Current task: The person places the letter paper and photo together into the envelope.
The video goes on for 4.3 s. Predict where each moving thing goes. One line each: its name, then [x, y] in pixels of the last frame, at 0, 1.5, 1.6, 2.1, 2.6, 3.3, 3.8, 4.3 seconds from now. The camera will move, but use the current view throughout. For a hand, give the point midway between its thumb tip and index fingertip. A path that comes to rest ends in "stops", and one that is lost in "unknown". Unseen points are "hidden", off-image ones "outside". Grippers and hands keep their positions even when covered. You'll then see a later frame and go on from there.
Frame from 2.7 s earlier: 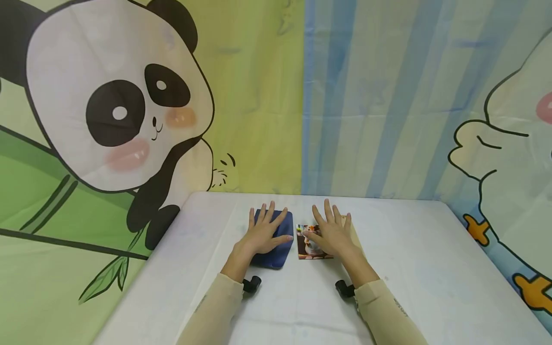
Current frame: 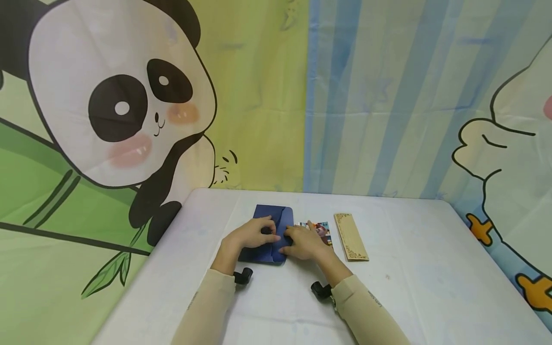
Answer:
right hand: [280, 243] [281, 243] [282, 240] [294, 232] [309, 233] [314, 231] [315, 228] [316, 218]

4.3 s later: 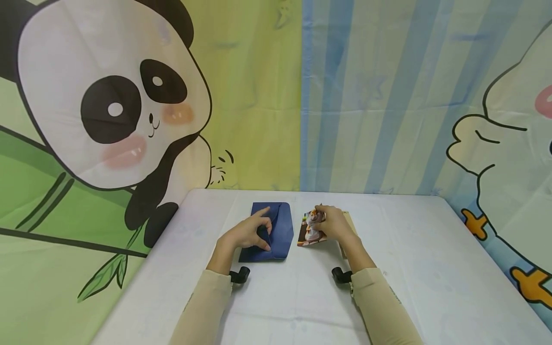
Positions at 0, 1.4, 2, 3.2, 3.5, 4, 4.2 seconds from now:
colorful animal photo: [314, 227] [296, 221] [292, 227] [285, 226] [285, 226] [280, 229] [279, 229]
right hand: [313, 217] [297, 214] [293, 221] [288, 220] [286, 220] stops

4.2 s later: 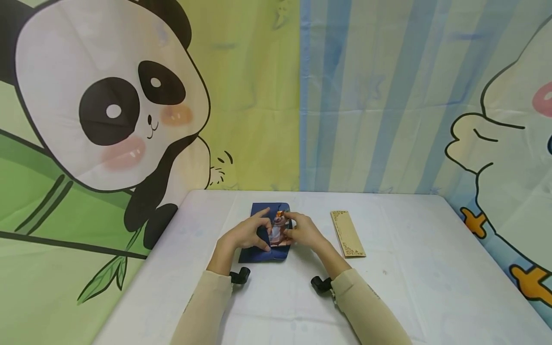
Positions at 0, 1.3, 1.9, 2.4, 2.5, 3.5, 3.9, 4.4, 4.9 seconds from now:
right hand: [282, 223] [274, 227] [271, 231] [274, 224] [273, 224] [278, 224] [284, 222] [296, 219] [316, 215]

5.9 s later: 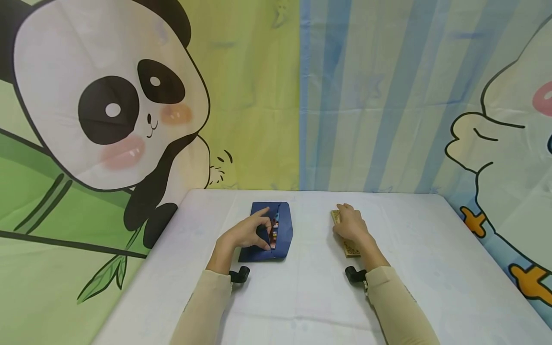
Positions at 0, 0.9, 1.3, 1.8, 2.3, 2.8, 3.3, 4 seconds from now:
folded tan letter paper: [346, 234] [345, 234] [344, 233] [328, 222] [321, 216] [304, 220] [291, 225] [284, 227]
right hand: [336, 216] [336, 220] [336, 219] [327, 211] [321, 209] [305, 214] [290, 219] [284, 221]

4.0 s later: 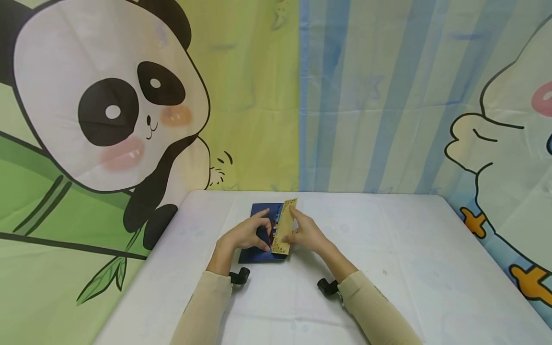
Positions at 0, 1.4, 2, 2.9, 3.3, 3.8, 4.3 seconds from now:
right hand: [284, 222] [277, 228] [274, 228] [277, 224] [276, 226] [271, 229] [268, 232]

